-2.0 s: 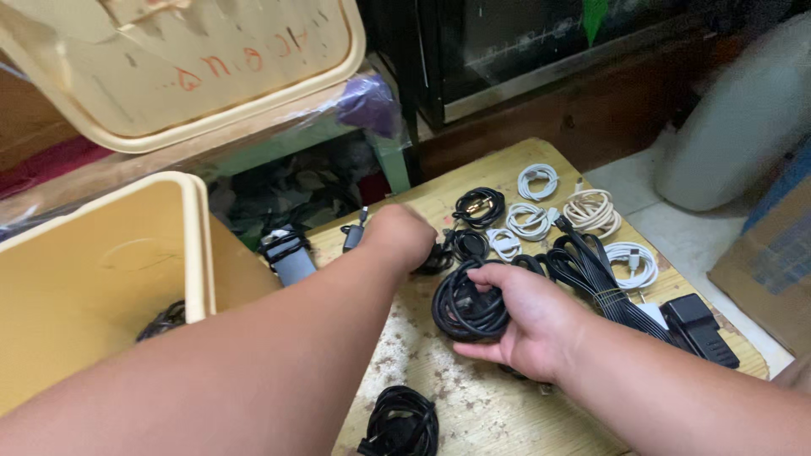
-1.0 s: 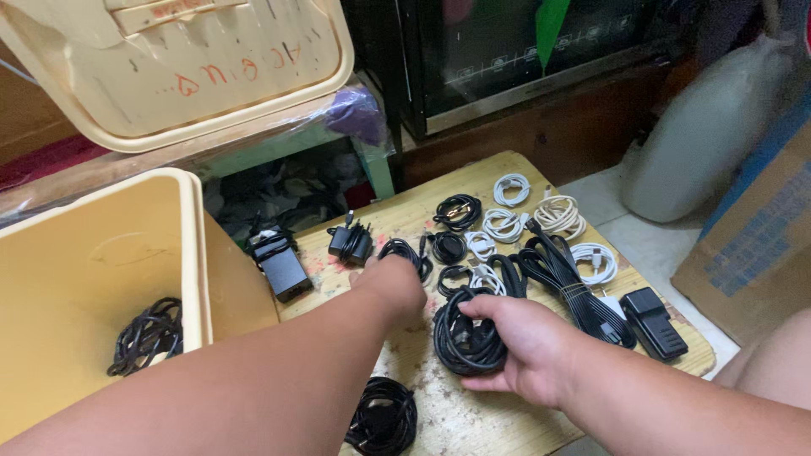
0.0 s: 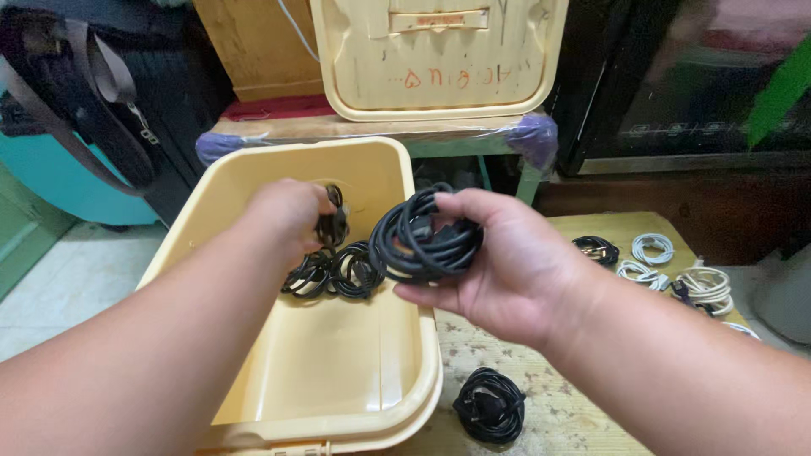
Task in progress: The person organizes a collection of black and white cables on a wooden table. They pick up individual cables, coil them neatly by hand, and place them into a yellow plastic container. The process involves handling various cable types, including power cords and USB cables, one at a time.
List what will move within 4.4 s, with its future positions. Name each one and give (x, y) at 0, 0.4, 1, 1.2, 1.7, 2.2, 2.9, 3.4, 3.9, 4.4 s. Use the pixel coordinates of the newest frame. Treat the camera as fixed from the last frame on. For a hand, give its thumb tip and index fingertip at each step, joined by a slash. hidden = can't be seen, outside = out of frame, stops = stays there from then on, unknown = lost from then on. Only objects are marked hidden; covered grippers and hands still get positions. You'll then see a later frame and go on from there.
thick black coiled cable: (424, 238) (408, 247) (393, 225) (371, 224) (313, 240) (339, 238) (345, 242) (336, 240) stops
small black coiled cable: (332, 218) (371, 230) (373, 239) (374, 242) (375, 250) stops
slim flat black cable bundle: (635, 330) (635, 330) (635, 330) (635, 330) (635, 330) (635, 330) (635, 330) (635, 330) (635, 330) (640, 353)
left hand: (329, 201)/(333, 192) (374, 258)/(368, 255) (363, 180)/(385, 207) (351, 201)/(372, 212) (305, 233)/(309, 246) (332, 227)/(324, 246) (331, 203)/(321, 205) (523, 150)/(523, 152) (602, 302)/(584, 302) (640, 376)/(645, 361)
right hand: (444, 189)/(413, 214) (423, 213)/(395, 227) (400, 175)/(375, 213) (379, 181)/(364, 214) (341, 315)/(342, 306) (341, 312)/(341, 305) (358, 309)/(351, 272) (510, 304)/(511, 263) (665, 344)/(689, 323) (677, 359)/(706, 336)

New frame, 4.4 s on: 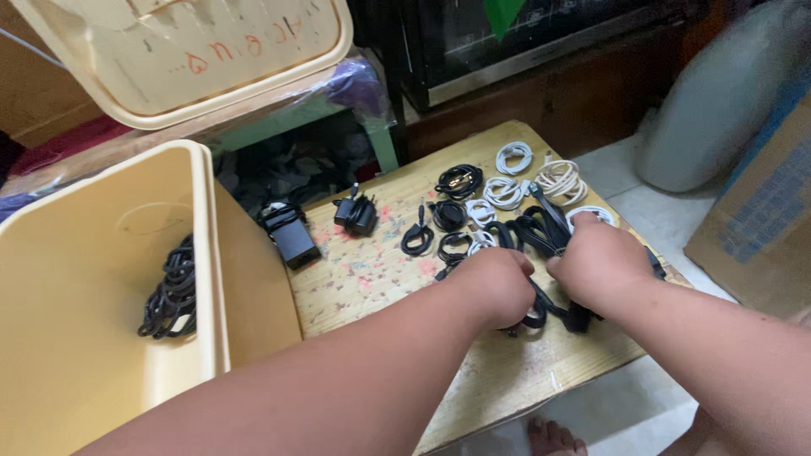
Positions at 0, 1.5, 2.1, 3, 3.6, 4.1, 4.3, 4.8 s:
large flat black cable bundle: (558, 253) (502, 224) (168, 145) (209, 361) (236, 435) (228, 442) (228, 444) (212, 451)
slim flat black cable bundle: (520, 272) (483, 217) (113, 113) (199, 350) (233, 424) (225, 430) (224, 430) (210, 440)
left hand: (520, 296)/(528, 276) (516, 245)/(467, 218) (289, 110)/(304, 123) (247, 378)/(250, 364) outside/(252, 434) outside/(248, 435) outside/(254, 426) (250, 425)/(252, 386)
right hand: (554, 265)/(576, 233) (487, 190)/(461, 212) (266, 77)/(243, 131) (180, 316)/(164, 291) (189, 317)/(176, 310) (185, 321)/(180, 314) (183, 322)/(180, 315) (177, 331)/(183, 319)

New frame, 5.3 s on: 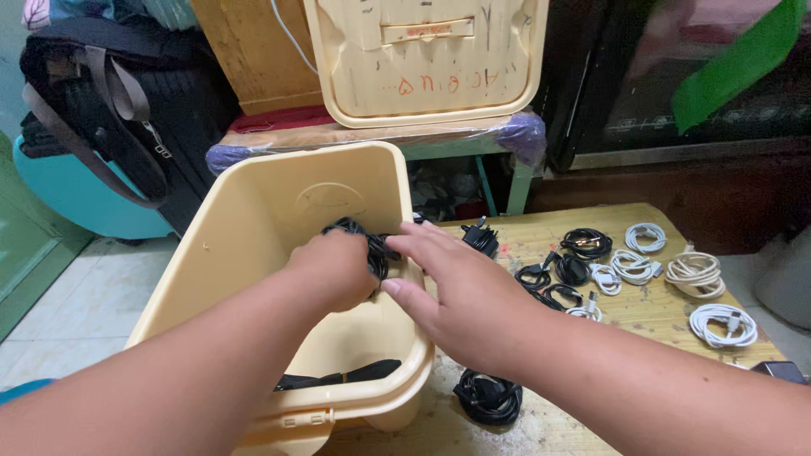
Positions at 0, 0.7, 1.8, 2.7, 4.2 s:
black plug adapter with wrapped cord: (479, 239) hidden (511, 231) (596, 257) (541, 178)
black power brick with cord: (433, 232) (433, 232) (433, 232) (449, 211) (451, 188)
left hand: (371, 283)/(359, 269) (521, 262)/(517, 243) (525, 244)/(501, 245) (444, 229)/(411, 204) (452, 154)/(388, 94)
right hand: (392, 289)/(394, 244) (579, 333)/(580, 308) (563, 248)/(555, 255) (598, 231)/(579, 236) (548, 126)/(519, 150)

